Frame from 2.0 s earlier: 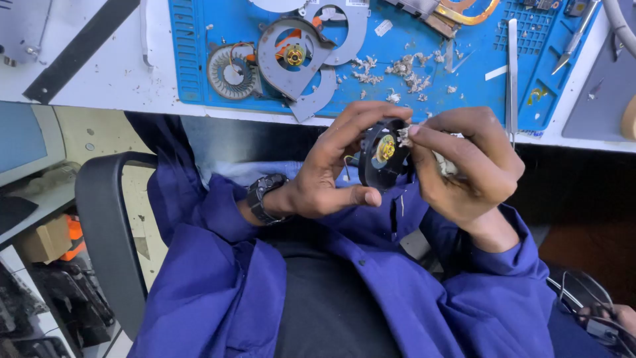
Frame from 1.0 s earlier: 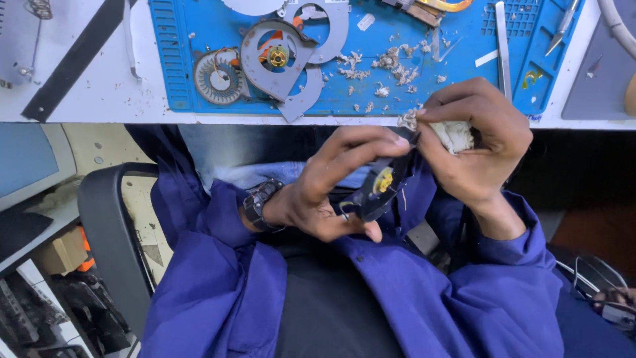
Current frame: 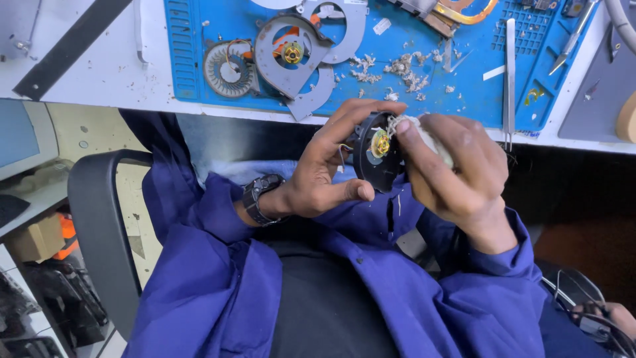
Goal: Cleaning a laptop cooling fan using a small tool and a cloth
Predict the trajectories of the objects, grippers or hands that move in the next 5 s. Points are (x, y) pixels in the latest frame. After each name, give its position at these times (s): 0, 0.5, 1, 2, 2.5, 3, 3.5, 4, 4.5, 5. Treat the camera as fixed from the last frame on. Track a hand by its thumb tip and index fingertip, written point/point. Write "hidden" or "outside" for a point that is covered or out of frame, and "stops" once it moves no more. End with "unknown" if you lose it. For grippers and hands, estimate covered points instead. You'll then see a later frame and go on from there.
black fan housing with brass motor: (379, 151) (382, 153) (397, 156) (391, 152) (396, 162) (398, 164) (393, 173) (378, 125) (397, 119) (405, 141)
crumpled dirty white cloth: (425, 139) (418, 140) (431, 159) (425, 166) (438, 173) (445, 168) (456, 163) (588, 62) (540, 75) (540, 75)
left hand: (369, 195)/(395, 110) (385, 200)/(405, 112) (403, 202)/(418, 119) (396, 191)/(412, 116) (400, 207)/(416, 131) (407, 208)/(419, 128) (407, 219)/(414, 130) (402, 153)/(373, 64) (424, 152)/(410, 56) (404, 154)/(403, 81)
right hand: (418, 147)/(403, 124) (411, 155)/(398, 131) (415, 145)/(418, 139) (406, 136)/(405, 133) (409, 140)/(414, 146) (410, 138)/(419, 146) (424, 152)/(434, 158) (556, 45)/(561, 40) (461, 147)/(496, 92) (431, 134)/(457, 93)

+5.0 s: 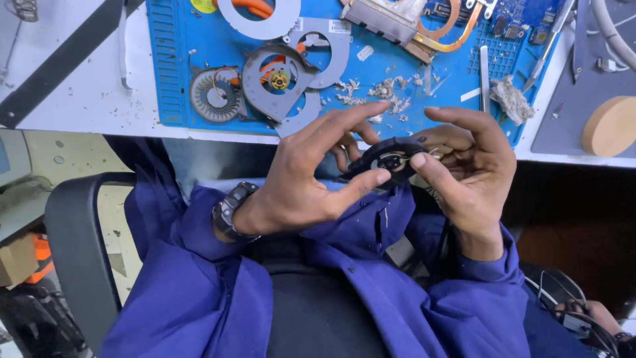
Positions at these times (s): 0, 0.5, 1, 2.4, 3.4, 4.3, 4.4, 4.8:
black fan housing with brass motor: (388, 161) (387, 153) (386, 155) (387, 195) (381, 164) (380, 160) (388, 170) (396, 182)
left hand: (387, 175)/(384, 107) (378, 160)/(377, 116) (380, 157)/(379, 118) (369, 208)/(380, 214) (355, 173)/(360, 153) (369, 203)/(363, 177) (355, 226)/(368, 192) (352, 228)/(373, 187)
right hand: (412, 154)/(435, 115) (414, 152)/(439, 121) (406, 152)/(433, 108) (429, 214)/(404, 200) (403, 155)/(422, 119) (362, 207)/(407, 123) (371, 202)/(411, 129) (390, 224)/(400, 132)

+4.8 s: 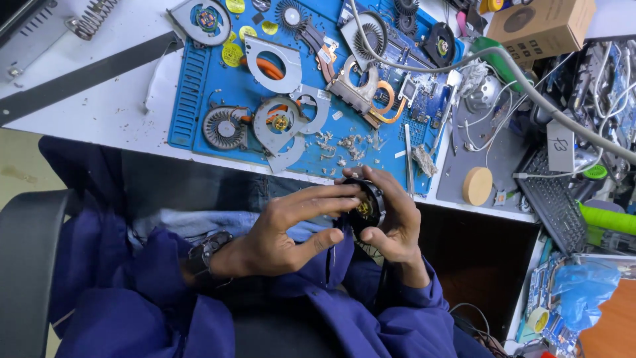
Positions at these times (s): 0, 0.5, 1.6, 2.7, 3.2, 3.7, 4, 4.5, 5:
black fan housing with brass motor: (364, 205) (465, 79) (446, 32) stops
green glass bottle with straw: hidden hidden hidden hidden outside (463, 334) outside (493, 345) (480, 336)
left hand: (344, 231)/(359, 199) (332, 223)/(348, 202) unknown
right hand: (362, 236)/(366, 168) (430, 103)/(475, 56) (341, 223)/(340, 200) (349, 199)/(347, 192) (345, 208)/(343, 195) (347, 211)/(344, 197) (359, 210)/(358, 202) (359, 200)/(357, 202) (359, 201)/(357, 201)

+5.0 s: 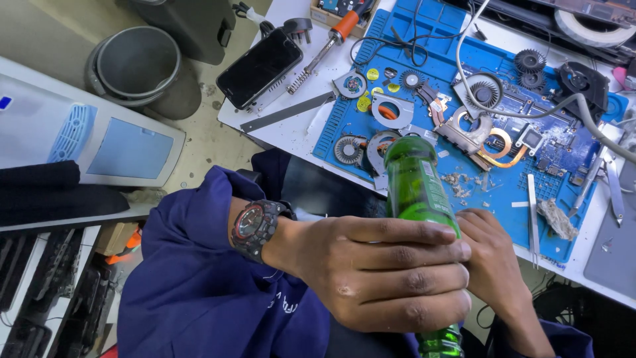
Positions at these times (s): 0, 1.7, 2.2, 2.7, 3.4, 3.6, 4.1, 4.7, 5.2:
green glass bottle with straw: (423, 234) hidden (290, 8) hidden hidden hidden hidden hidden hidden
assembled fan with silver cover: (480, 92) (480, 92) (480, 92) (480, 92) (480, 92) (480, 92) (485, 93) (445, 206) (437, 205)
right hand: (445, 234)/(445, 238) (426, 233)/(426, 216) (426, 232)/(427, 215) (425, 225)/(424, 217) (488, 131)/(496, 119) (481, 112)/(503, 82) (477, 108)/(505, 69) (429, 220)/(466, 191) (425, 226)/(454, 195)

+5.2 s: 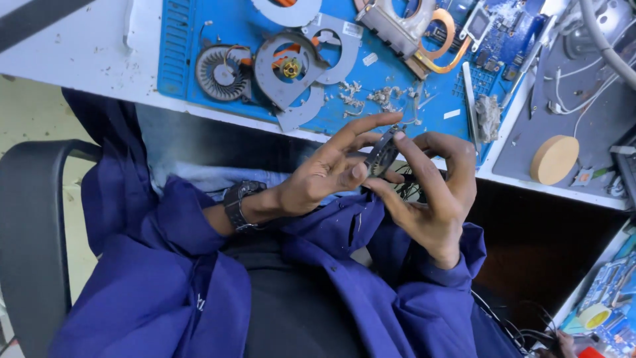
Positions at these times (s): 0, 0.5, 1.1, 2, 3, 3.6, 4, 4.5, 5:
assembled fan with silver cover: (383, 152) (377, 147) (378, 151) (377, 147) (377, 150) (375, 143) stops
left hand: (364, 172)/(396, 114) (369, 173)/(392, 121) (376, 175)/(395, 123) (368, 168)/(394, 118) (373, 176)/(397, 122) (370, 165)/(393, 112) (366, 177)/(382, 108) (362, 187)/(378, 115) (364, 182)/(379, 109)
right hand: (367, 179)/(402, 134) (370, 163)/(389, 139) (372, 168)/(388, 144) (368, 171)/(384, 149) (363, 167)/(389, 141) (366, 158)/(380, 139) (371, 168)/(380, 159) (374, 171)/(400, 124) (375, 163)/(390, 130)

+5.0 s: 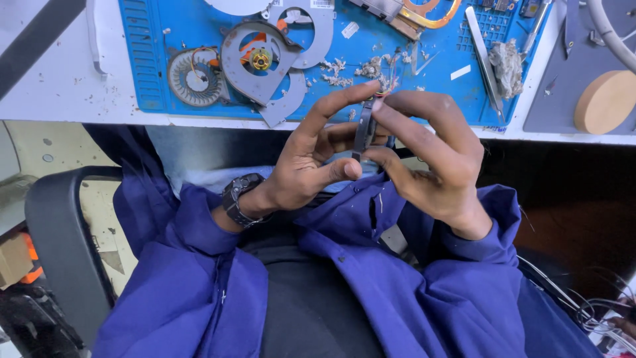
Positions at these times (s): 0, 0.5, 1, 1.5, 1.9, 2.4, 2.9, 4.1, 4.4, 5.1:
assembled fan with silver cover: (365, 129) (372, 99) (369, 103) (366, 106) (370, 113) (366, 112) (370, 113) (398, 95) (400, 96) (404, 99)
left hand: (357, 172)/(366, 88) (371, 139)/(383, 56) (370, 143)/(383, 57) (365, 137)/(382, 60) (370, 150)/(386, 76) (366, 148)/(386, 76) (371, 148)/(391, 75) (398, 150)/(377, 60) (398, 150)/(379, 65) (399, 154)/(383, 67)
right hand: (368, 150)/(378, 110) (376, 116)/(389, 84) (372, 119)/(386, 95) (355, 137)/(383, 95) (357, 144)/(392, 95) (348, 141)/(383, 101) (354, 146)/(385, 97) (396, 121)/(414, 90) (394, 118)/(411, 93) (401, 126)/(427, 95)

